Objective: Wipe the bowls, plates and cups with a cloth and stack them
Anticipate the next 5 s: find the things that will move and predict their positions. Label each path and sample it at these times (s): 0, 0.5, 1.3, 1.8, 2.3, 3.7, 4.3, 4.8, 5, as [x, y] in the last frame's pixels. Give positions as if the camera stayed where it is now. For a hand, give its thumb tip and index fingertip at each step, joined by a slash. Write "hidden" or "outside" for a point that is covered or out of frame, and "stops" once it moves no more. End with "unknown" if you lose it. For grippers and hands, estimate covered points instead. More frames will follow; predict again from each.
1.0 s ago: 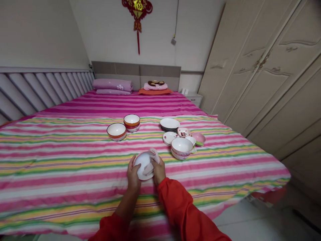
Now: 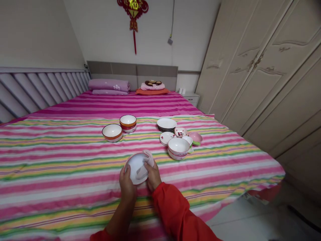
white floral bowl: [138, 168] [139, 166] [141, 142] [163, 132] [169, 133] stops
orange bowl with white interior: [112, 132] [112, 132] [112, 132] [112, 132] [112, 132] [112, 132] [110, 129] [136, 149] [139, 151]
small pale wiping cloth: [145, 164] [143, 169] [155, 168] stops
left hand: [130, 163]/[129, 161] [132, 165]/[128, 161] [142, 151]/[139, 155] [163, 138]/[162, 140] [168, 135]/[167, 139] [111, 136]/[110, 137] [111, 138]/[110, 135] [134, 160]/[133, 150] [139, 162]/[136, 149]
right hand: [144, 162]/[145, 156] [141, 168]/[141, 166] [155, 170]/[153, 166] [154, 172]/[153, 166] [154, 172]/[153, 167] [156, 170]/[153, 165] [155, 170]/[154, 166] [156, 169]/[155, 164] [157, 170]/[156, 163]

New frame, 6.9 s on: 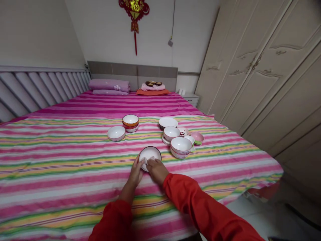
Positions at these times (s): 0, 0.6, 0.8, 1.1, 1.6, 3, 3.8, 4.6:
orange bowl with white interior: [150, 157] [150, 156] [150, 156] [149, 155] [150, 156] [150, 156] [144, 163] hidden
small pale wiping cloth: [148, 161] [147, 160] [148, 160] [146, 156] [145, 159] [152, 161] [156, 161] [141, 157]
left hand: [145, 160]/[143, 153] [146, 159]/[144, 154] [146, 159]/[143, 152] [146, 158]/[143, 153] [145, 158]/[144, 153] [144, 158]/[145, 154] [132, 156]/[141, 154] unknown
right hand: [147, 170]/[144, 167] [148, 169]/[144, 165] [148, 169]/[146, 167] [143, 177]/[143, 158] [142, 181]/[142, 161] [152, 170]/[152, 170] [155, 150]/[152, 155] [129, 170]/[129, 170]

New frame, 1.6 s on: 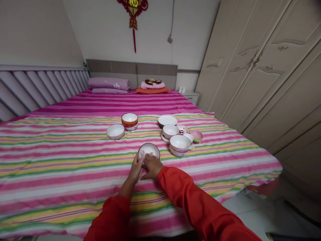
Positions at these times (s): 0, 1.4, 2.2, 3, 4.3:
orange bowl with white interior: [149, 153] [149, 154] [144, 161] hidden hidden
small pale wiping cloth: [144, 157] [151, 159] [155, 159] [140, 154] hidden
left hand: [144, 155]/[143, 151] [143, 156]/[144, 151] [131, 154]/[140, 152] unknown
right hand: [142, 178]/[141, 159] [151, 167]/[151, 168] [153, 148]/[151, 153] [129, 168]/[128, 167] unknown

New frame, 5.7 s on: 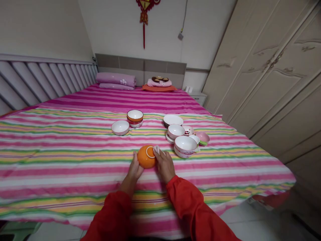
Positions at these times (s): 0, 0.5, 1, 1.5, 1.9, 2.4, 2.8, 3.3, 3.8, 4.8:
orange bowl with white interior: [147, 157] [147, 156] [154, 152] [154, 155] [149, 157] [152, 156] [150, 157] [144, 154] [165, 124] [174, 127]
small pale wiping cloth: [156, 149] [157, 148] [161, 168] [162, 171] [162, 164] [149, 156] [153, 166] [162, 163] [163, 162] [165, 159]
left hand: [136, 151]/[146, 146] [138, 150]/[146, 148] [159, 163]/[158, 160] [150, 152]/[147, 148] [144, 156]/[144, 152] [146, 160]/[145, 153] [144, 157]/[144, 152] [138, 154]/[138, 149] [157, 123]/[158, 122] unknown
right hand: [158, 158]/[152, 150] [151, 157]/[152, 147] [166, 148]/[158, 146] [163, 154]/[160, 153] [165, 153]/[164, 151] [146, 163]/[143, 159] [156, 156]/[154, 167] [165, 158]/[163, 164] stops

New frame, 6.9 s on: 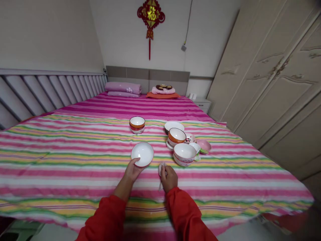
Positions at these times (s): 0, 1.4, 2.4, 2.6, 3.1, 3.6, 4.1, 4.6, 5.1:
white floral bowl: [142, 155] [148, 158] [149, 157] [148, 157] [148, 157] [149, 156] [149, 156] [149, 157] [147, 164]
small pale wiping cloth: [161, 169] [145, 163] [145, 161] [142, 160] [142, 160] [143, 158] [143, 160] [147, 165] [143, 151]
left hand: [140, 159]/[139, 152] [140, 158]/[143, 155] [145, 160]/[144, 154] [144, 159]/[144, 156] [144, 158]/[143, 154] [145, 159]/[143, 153] [144, 158]/[144, 154] [144, 159]/[143, 153] [146, 166]/[144, 153]
right hand: [164, 167]/[163, 172] [143, 174]/[142, 166] [145, 168]/[142, 167] [142, 171]/[140, 166] [141, 170]/[140, 168] [140, 177]/[138, 162] [143, 173]/[140, 168] [145, 174]/[146, 171] [144, 154]/[141, 152]

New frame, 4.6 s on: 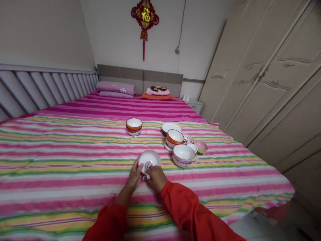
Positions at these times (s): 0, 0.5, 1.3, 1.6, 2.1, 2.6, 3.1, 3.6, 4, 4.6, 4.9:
white floral bowl: [149, 161] [147, 168] [148, 167] [145, 172] [143, 170] [143, 177] [144, 174] [145, 177] [145, 175] [141, 170] [140, 169]
small pale wiping cloth: [147, 168] [142, 154] [157, 160] [156, 163] [154, 167] [151, 163] [154, 165] [154, 162] [154, 163] [153, 167] [155, 166]
left hand: [143, 163]/[141, 156] [145, 170]/[143, 156] [146, 168]/[145, 157] [144, 167]/[145, 156] [140, 171]/[134, 159] [143, 173]/[143, 162] [140, 168]/[137, 164] [144, 170]/[142, 163] [139, 167]/[137, 164] [139, 168]/[139, 166] [141, 169]/[142, 180]
right hand: [145, 178]/[145, 175] [143, 157]/[140, 156] [156, 161]/[154, 155] unknown

